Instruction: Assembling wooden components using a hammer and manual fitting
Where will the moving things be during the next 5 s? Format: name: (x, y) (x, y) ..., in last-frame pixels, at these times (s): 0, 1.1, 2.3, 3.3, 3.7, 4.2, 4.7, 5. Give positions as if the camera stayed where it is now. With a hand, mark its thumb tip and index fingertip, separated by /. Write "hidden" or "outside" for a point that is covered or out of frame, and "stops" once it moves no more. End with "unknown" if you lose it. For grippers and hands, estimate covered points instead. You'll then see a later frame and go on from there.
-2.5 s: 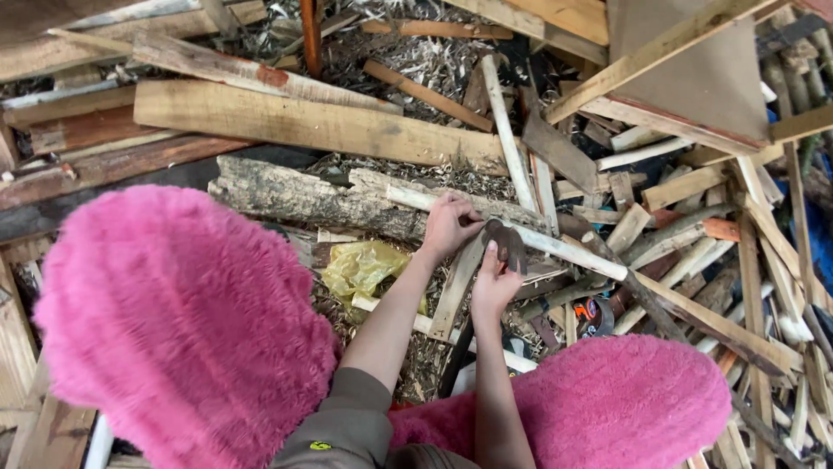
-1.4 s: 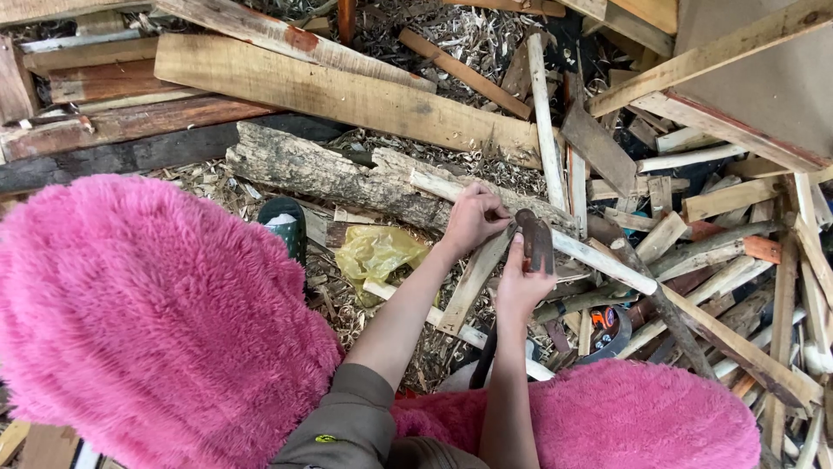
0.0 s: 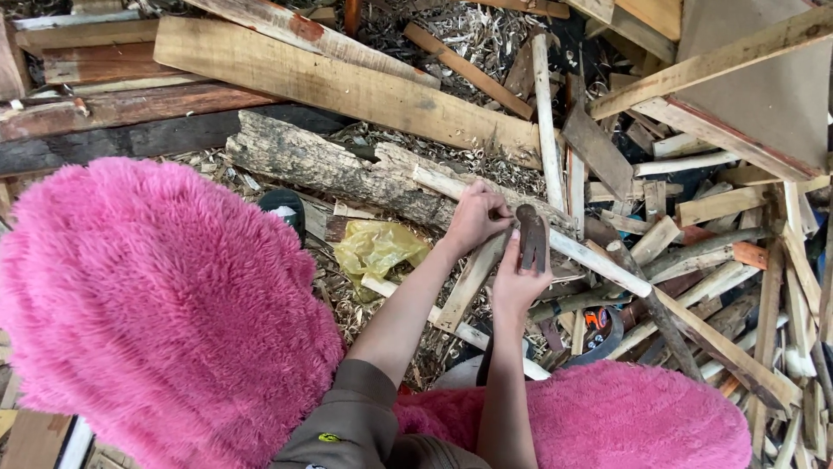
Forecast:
claw hammer with black grip: (527, 254) (530, 257) (540, 263) (539, 268) (542, 266) (574, 290) (515, 333) (522, 338)
left hand: (508, 224)/(506, 216) (505, 225)/(505, 219) (506, 224)/(503, 217) (503, 225)/(502, 219) (500, 226)/(501, 219) (500, 227)/(496, 219) (430, 155)/(424, 154) (414, 189)/(409, 186)
right hand: (512, 241)/(514, 246) (510, 231)/(515, 239) (518, 227)/(525, 225) (512, 234)/(533, 222) (515, 234)/(531, 225) (544, 237)/(552, 242) (560, 308)/(580, 319) (539, 310)/(552, 305)

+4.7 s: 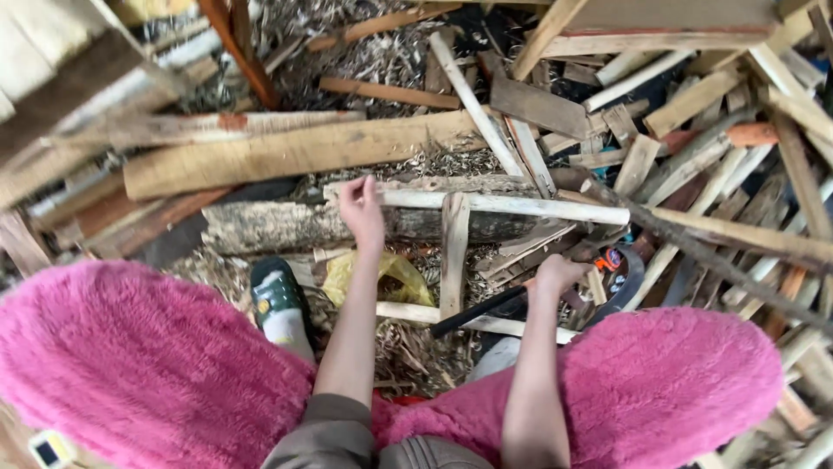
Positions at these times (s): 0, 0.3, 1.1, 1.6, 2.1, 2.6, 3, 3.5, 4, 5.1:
claw hammer with black grip: (505, 300) (526, 303) (496, 305) stops
H-shaped frame of two pale sticks and a crosspiece: (453, 255) (453, 255) (448, 235) (471, 239) (471, 249) (447, 244) (455, 241) (458, 222) (468, 236) (577, 187)
small metal nail: hidden hidden hidden hidden hidden hidden hidden (438, 201) (423, 148) (330, 185)
left hand: (370, 177)/(366, 177) (374, 210)/(368, 209) (368, 166)/(362, 170) (452, 153)/(442, 148) (486, 226)/(483, 221) (482, 249)/(491, 226) (481, 227)/(485, 221) (442, 172)/(435, 181) (435, 159)/(429, 168) (357, 185)/(351, 181)
right hand: (562, 259)/(587, 261) (550, 269)/(561, 259) (423, 260)/(444, 246) (445, 253)/(463, 240) (424, 257)/(463, 240) (405, 264)/(466, 258) (398, 264)/(528, 213) (423, 237)/(510, 202) (424, 238)/(494, 229) (664, 178)/(613, 184)

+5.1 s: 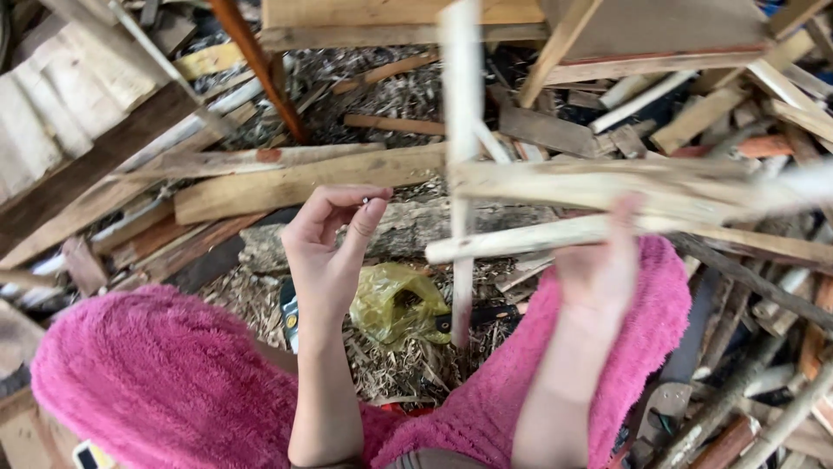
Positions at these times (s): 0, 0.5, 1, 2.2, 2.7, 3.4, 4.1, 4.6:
H-shaped frame of two pale sticks and a crosspiece: (586, 193) (453, 175) (413, 209) (419, 198) (404, 210) (439, 202) (489, 197) (484, 198)
left hand: (386, 201)/(381, 198) (387, 199)/(386, 196) (423, 229)/(426, 222) (398, 172)/(394, 173) (277, 233)/(259, 243) (276, 178)/(261, 180) (414, 243)/(410, 243) (463, 306)/(456, 302)
right hand: (651, 175)/(615, 186) (487, 181)/(467, 191) (446, 216)/(421, 224) (492, 242)/(503, 202) (460, 247)/(467, 216) (466, 268)/(482, 252) (438, 249)/(455, 244) (507, 236)/(527, 228)

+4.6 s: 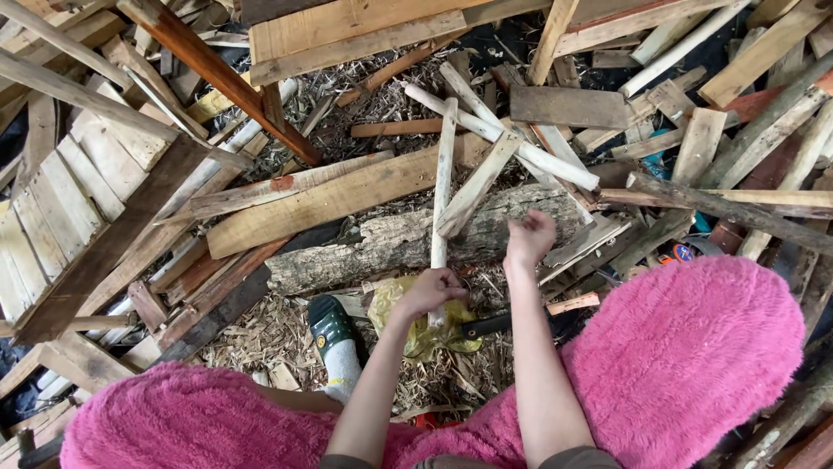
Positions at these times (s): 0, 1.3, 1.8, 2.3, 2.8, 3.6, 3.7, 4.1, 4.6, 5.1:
H-shaped frame of two pale sticks and a crosspiece: (478, 185) (467, 167) (477, 177) (461, 184) (469, 175) (530, 183) (520, 194) (518, 209) (544, 207) (567, 200)
left hand: (466, 300)/(460, 296) (452, 261)/(446, 257) (451, 268)/(447, 263) (442, 272)/(439, 273) (429, 262)/(426, 262) (427, 267)/(427, 257) (419, 268)/(418, 259) (433, 247)/(431, 243) (454, 238)/(447, 231) (481, 243)/(473, 238)
right hand: (508, 221)/(528, 210) (452, 240)/(445, 212) (565, 189)/(573, 173) (536, 163)/(546, 188) (560, 186)/(564, 198) (662, 249)/(661, 256) (649, 266)/(645, 269) (596, 294)/(598, 291) (632, 272)/(630, 266) (665, 257)/(661, 250)

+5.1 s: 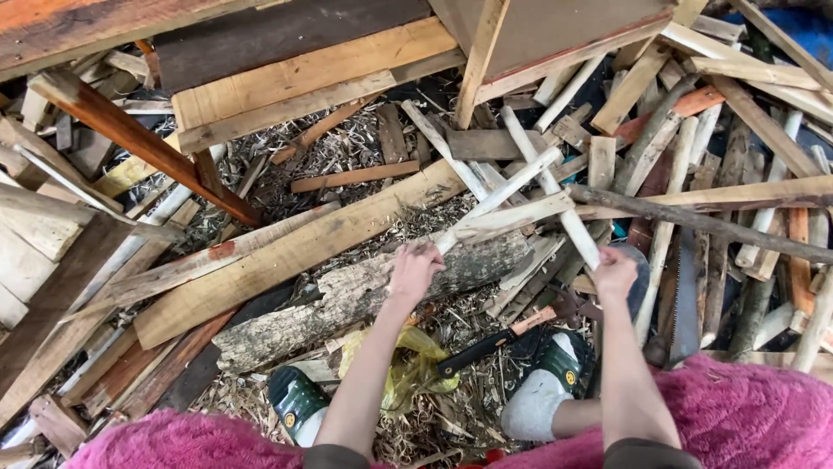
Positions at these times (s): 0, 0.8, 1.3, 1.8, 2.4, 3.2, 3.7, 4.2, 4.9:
H-shaped frame of two pale sticks and a crosspiece: (513, 218) (525, 197) (524, 185) (535, 192) (471, 192) (488, 194) (489, 200) (514, 196) (538, 198)
long narrow tan wooden slat: (709, 199) (709, 199) (709, 199) (709, 199) (704, 183) (728, 187) (722, 224) (691, 215) (691, 215)
left hand: (446, 270)/(438, 266) (457, 249)/(451, 247) (469, 247)/(463, 246) (470, 256)/(465, 256) (409, 251)/(402, 249) (425, 246)/(419, 247) (429, 248)/(425, 249) (453, 246)/(449, 247) (468, 239)/(462, 237)
right hand: (601, 255)/(597, 249) (508, 210)/(503, 199) (532, 203)/(517, 193) (609, 240)/(627, 223) (549, 225)/(546, 179) (578, 233)/(565, 228) (611, 297)/(617, 296) (547, 224)/(568, 239) (574, 253)/(590, 224)

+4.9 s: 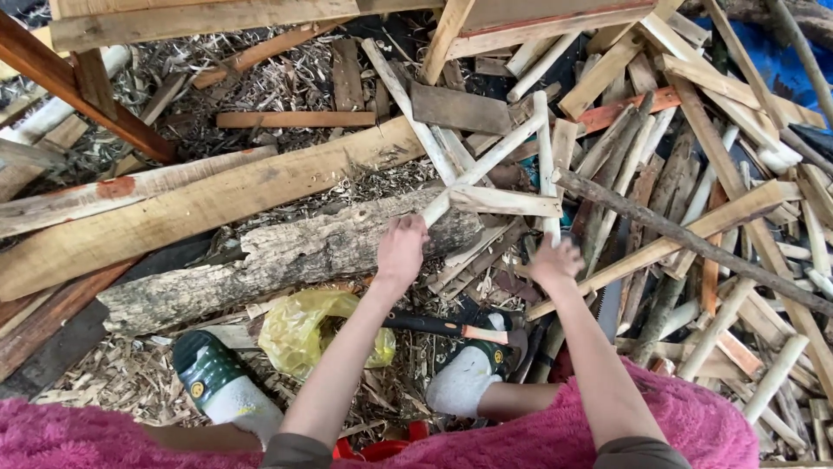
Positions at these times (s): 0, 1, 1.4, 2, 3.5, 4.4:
H-shaped frame of two pale sticks and a crosspiece: (505, 202) (499, 208) (498, 208) (487, 202) (498, 210) (496, 208)
left hand: (427, 237)/(420, 235) (439, 247)/(432, 249) (418, 245)/(412, 248) (393, 216)/(385, 213) (431, 211)/(429, 205) (457, 204)/(452, 198)
right hand: (530, 262)/(549, 234) (487, 238)/(483, 194) (492, 225)/(489, 191) (489, 221)/(485, 194) (494, 208)/(490, 198) (496, 209)/(482, 197)

